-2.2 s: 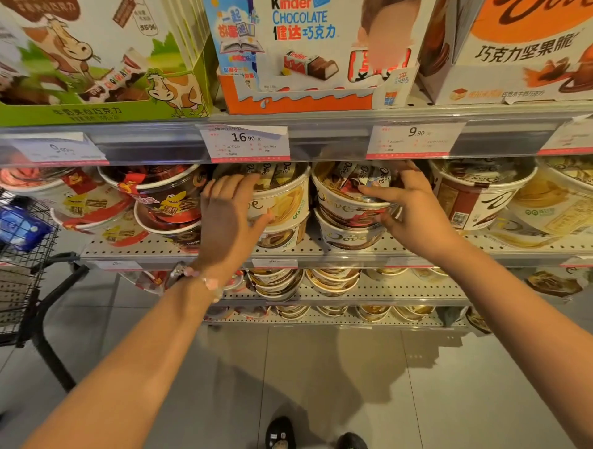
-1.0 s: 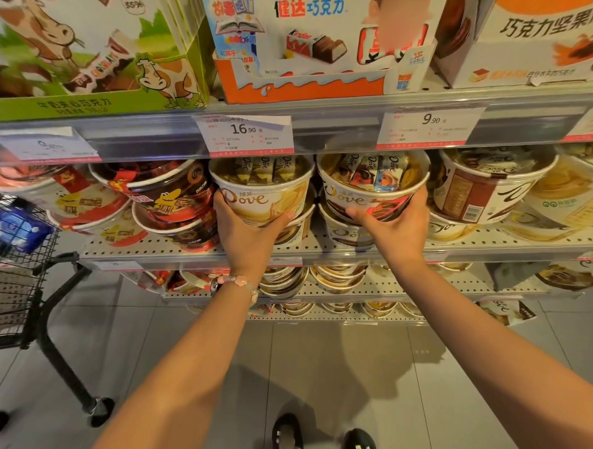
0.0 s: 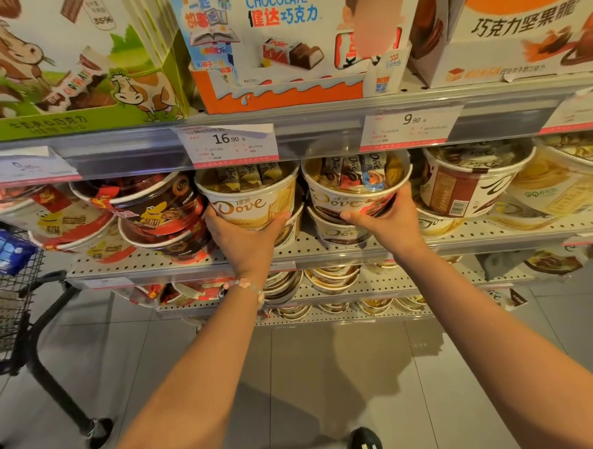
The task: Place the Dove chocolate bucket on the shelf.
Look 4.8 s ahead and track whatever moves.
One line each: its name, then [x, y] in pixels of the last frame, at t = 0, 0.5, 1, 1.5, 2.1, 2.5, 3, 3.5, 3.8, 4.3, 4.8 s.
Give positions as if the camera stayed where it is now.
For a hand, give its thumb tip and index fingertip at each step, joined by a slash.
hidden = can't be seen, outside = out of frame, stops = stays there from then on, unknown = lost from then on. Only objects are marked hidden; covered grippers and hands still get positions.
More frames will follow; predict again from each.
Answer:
yellow Dove chocolate tub: [248, 193] [248, 192] [271, 197] stops
pink and white Dove chocolate tub: [357, 183] [351, 177] [316, 188] stops
brown and white Dove chocolate tub: [474, 178] [474, 178] [474, 178] [451, 172] [464, 171] [460, 169] [462, 170] [454, 170] [452, 168] [455, 168] [459, 169]
yellow Dove chocolate tub: [556, 178] [556, 178] [556, 178] [565, 167] [566, 166] [572, 163] [569, 165] [567, 162] [574, 161] stops
left hand: [288, 211]/[217, 200] [284, 215]/[213, 209] [477, 216]/[430, 190] [495, 192]/[459, 186] [492, 192]/[420, 162] [502, 185]/[407, 170] [493, 184]/[419, 158] [480, 184]/[418, 156] [498, 183]/[403, 164] [493, 185]/[421, 163] [504, 184]/[421, 157]
right hand: [341, 215]/[380, 174] [354, 212]/[406, 174] [557, 208]/outside [536, 186]/outside [568, 195]/outside [555, 182]/outside [563, 186]/outside [553, 178]/outside [540, 181]/outside [546, 184]/outside [539, 186]/[592, 148]

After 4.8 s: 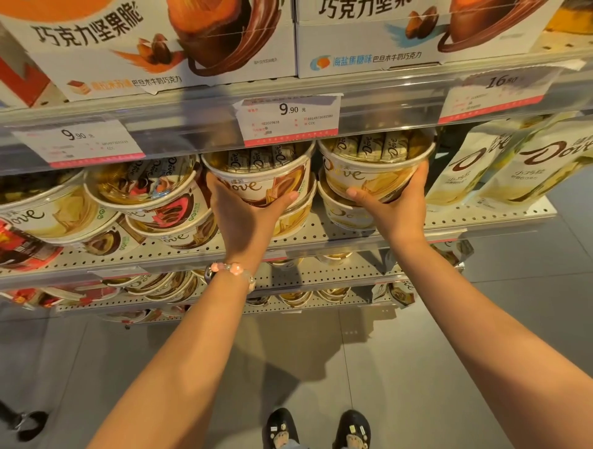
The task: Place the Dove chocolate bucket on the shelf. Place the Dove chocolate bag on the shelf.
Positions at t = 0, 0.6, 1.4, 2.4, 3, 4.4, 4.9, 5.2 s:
white and yellow Dove pouch: [465, 165] [465, 165] [465, 165] [465, 165] [457, 160] [430, 163] [432, 156] [432, 156]
white and yellow Dove pouch: [536, 161] [536, 161] [536, 161] [536, 161] [536, 161] [526, 155] [526, 150] [526, 150]
left hand: [298, 189]/[225, 160] [290, 195]/[232, 162] [294, 198]/[223, 190] [381, 220]/[375, 203] [461, 195]/[430, 170] [436, 187]/[431, 181] [428, 215]/[414, 208] [426, 263]/[420, 263]
right hand: [347, 189]/[405, 148] [354, 189]/[401, 146] [342, 194]/[410, 167] [476, 218]/[503, 199] [544, 183]/outside [556, 169]/[552, 160] [566, 193]/outside [489, 266]/[510, 250]

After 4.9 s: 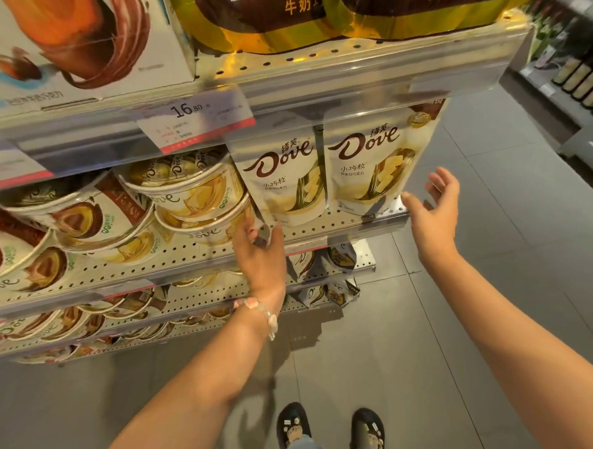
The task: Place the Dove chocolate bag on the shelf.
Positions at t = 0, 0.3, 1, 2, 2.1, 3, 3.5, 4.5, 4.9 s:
white and brown Dove pouch: [301, 265] [301, 265] [299, 250] [292, 248] [291, 248] [295, 255] stops
white and brown Dove pouch: [341, 256] [341, 256] [342, 238] [349, 236] stops
left hand: [277, 227]/[263, 222] [298, 273]/[285, 275] [307, 258]/[296, 253] [292, 262]/[284, 247] [292, 261]/[283, 247] [314, 295]/[298, 282] [308, 288]/[306, 283] [300, 293]/[299, 287] [296, 291]/[299, 288]
right hand: [401, 193]/[433, 169] [358, 269]/[372, 252] [338, 250]/[344, 244] [355, 247]/[353, 237] [355, 247]/[353, 236] [343, 287]/[354, 274] [346, 286]/[348, 281] [351, 285]/[351, 279] [355, 281]/[351, 274]

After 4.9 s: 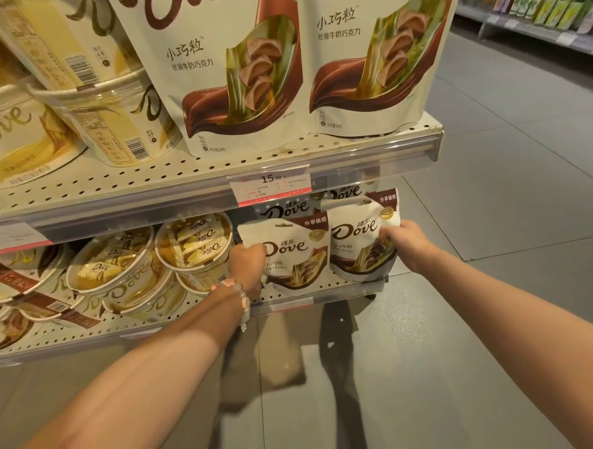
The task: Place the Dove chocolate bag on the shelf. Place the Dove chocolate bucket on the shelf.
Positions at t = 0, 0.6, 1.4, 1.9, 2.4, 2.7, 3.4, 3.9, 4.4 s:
stack of two yellow Dove tubs: [28, 116] [28, 116] [28, 116] [28, 116] outside outside outside outside outside
stack of two yellow Dove tubs: [93, 81] [93, 81] [93, 81] [93, 81] [84, 66] [74, 62] outside [86, 67] [87, 69]
left hand: [262, 253]/[268, 246] [270, 254]/[268, 248] [160, 234]/[133, 219] outside outside outside outside [12, 125]/outside outside
right hand: [380, 238]/[372, 231] [380, 239]/[378, 229] [282, 215]/[283, 157] outside [24, 75]/outside [19, 80]/outside outside [65, 144]/[171, 72] [61, 147]/[155, 86]

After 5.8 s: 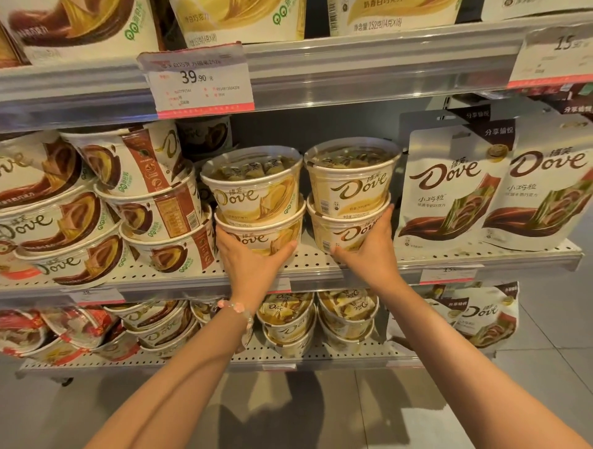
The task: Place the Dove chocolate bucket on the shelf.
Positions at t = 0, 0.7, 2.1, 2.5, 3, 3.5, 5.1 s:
stack of two yellow Dove tubs: [351, 196] [351, 194] [362, 190] [361, 187] [349, 204] stops
stack of two yellow Dove tubs: [286, 322] [286, 322] [286, 322] [286, 322] [286, 322] [285, 310] [281, 310]
left hand: [297, 241]/[220, 218] [291, 241]/[220, 216] [293, 238]/[219, 215] [289, 236]/[215, 215] [281, 308]/[262, 293] [312, 342]/[262, 310] [294, 332]/[273, 317]
right hand: [328, 248]/[389, 199] [324, 240]/[383, 210] [318, 235]/[381, 215] [321, 234]/[377, 214] [353, 304]/[365, 286] [329, 337]/[370, 303] [340, 346]/[356, 311]

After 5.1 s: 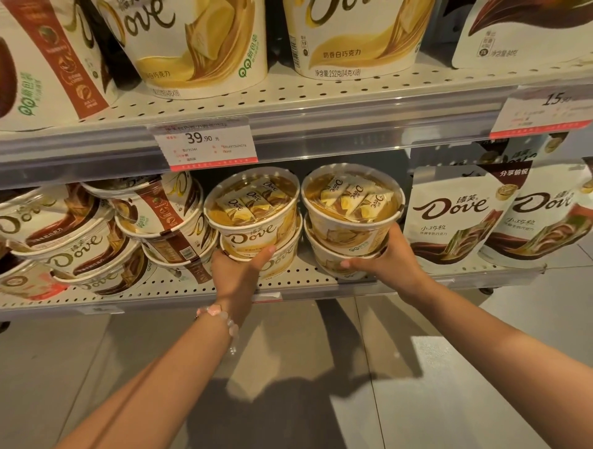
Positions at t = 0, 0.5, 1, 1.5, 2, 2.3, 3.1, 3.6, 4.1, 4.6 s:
stack of two yellow Dove tubs: [256, 220] [256, 220] [257, 217] [258, 216] [258, 216] [258, 216] [258, 218] [261, 221] [248, 230] [248, 230]
stack of two yellow Dove tubs: [351, 218] [352, 216] [355, 216] [356, 214] [357, 213] [357, 213] [357, 215] [361, 215] [327, 216] [16, 138]
left hand: [274, 249]/[246, 232] [279, 246]/[236, 234] [281, 245]/[232, 241] [279, 244]/[242, 225] [288, 246]/[231, 229] [290, 239]/[234, 230] [280, 250]/[250, 226] [280, 247]/[254, 234] [228, 262]/[221, 256] outside
right hand: [340, 263]/[364, 217] [336, 248]/[374, 223] [338, 250]/[384, 226] [337, 245]/[377, 226] [334, 241]/[382, 229] [330, 240]/[385, 227] [346, 254]/[355, 225] [346, 249]/[366, 227] [291, 234]/[321, 208] outside

